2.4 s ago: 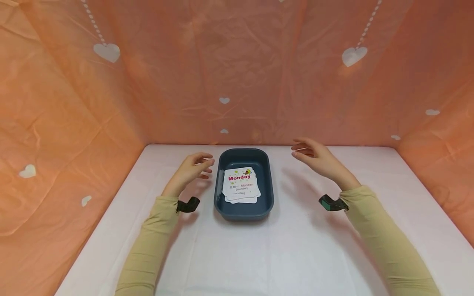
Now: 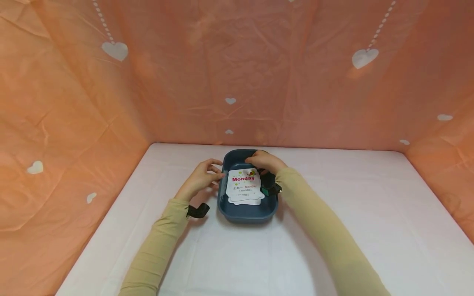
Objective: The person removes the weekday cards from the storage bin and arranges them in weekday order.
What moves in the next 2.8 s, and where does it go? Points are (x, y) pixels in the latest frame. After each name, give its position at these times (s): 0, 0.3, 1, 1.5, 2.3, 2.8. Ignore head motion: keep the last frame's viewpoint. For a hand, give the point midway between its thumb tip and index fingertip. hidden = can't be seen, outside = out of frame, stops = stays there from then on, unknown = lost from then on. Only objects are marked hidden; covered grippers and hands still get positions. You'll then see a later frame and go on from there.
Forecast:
Monday card: (244, 183) (243, 182) (243, 184) (241, 185) (241, 182) (254, 165)
right hand: (244, 161) (244, 161) (247, 165) (247, 167) (248, 170) (264, 154)

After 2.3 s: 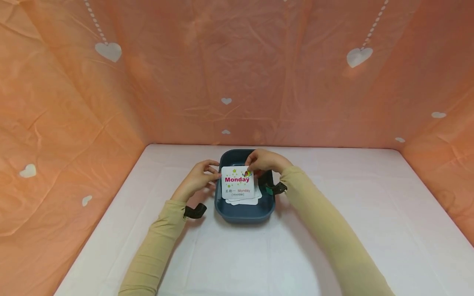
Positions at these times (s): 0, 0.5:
Monday card: (238, 183) (250, 165)
right hand: (245, 170) (260, 154)

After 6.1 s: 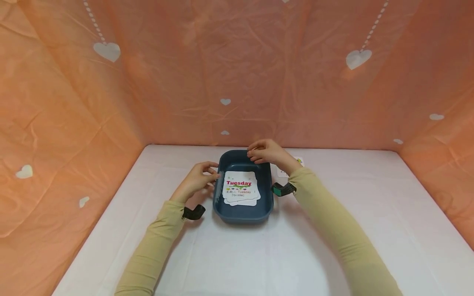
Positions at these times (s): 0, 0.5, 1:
right hand: (245, 151) (235, 163) (234, 168)

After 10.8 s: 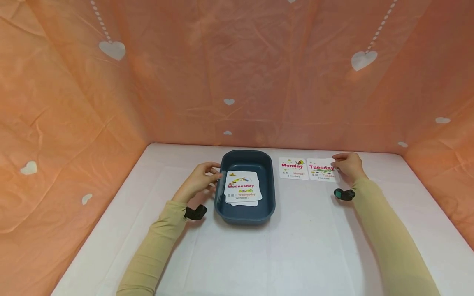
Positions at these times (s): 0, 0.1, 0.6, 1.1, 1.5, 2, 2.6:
right hand: (330, 162) (329, 162) (329, 162) (329, 163) (331, 160) (327, 151) (299, 143)

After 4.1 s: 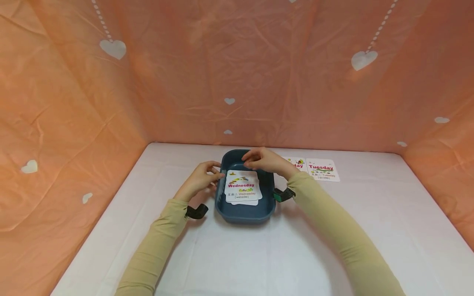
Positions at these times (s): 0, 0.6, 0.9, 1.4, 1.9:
right hand: (241, 163) (239, 170) (240, 170) (240, 171) (243, 175)

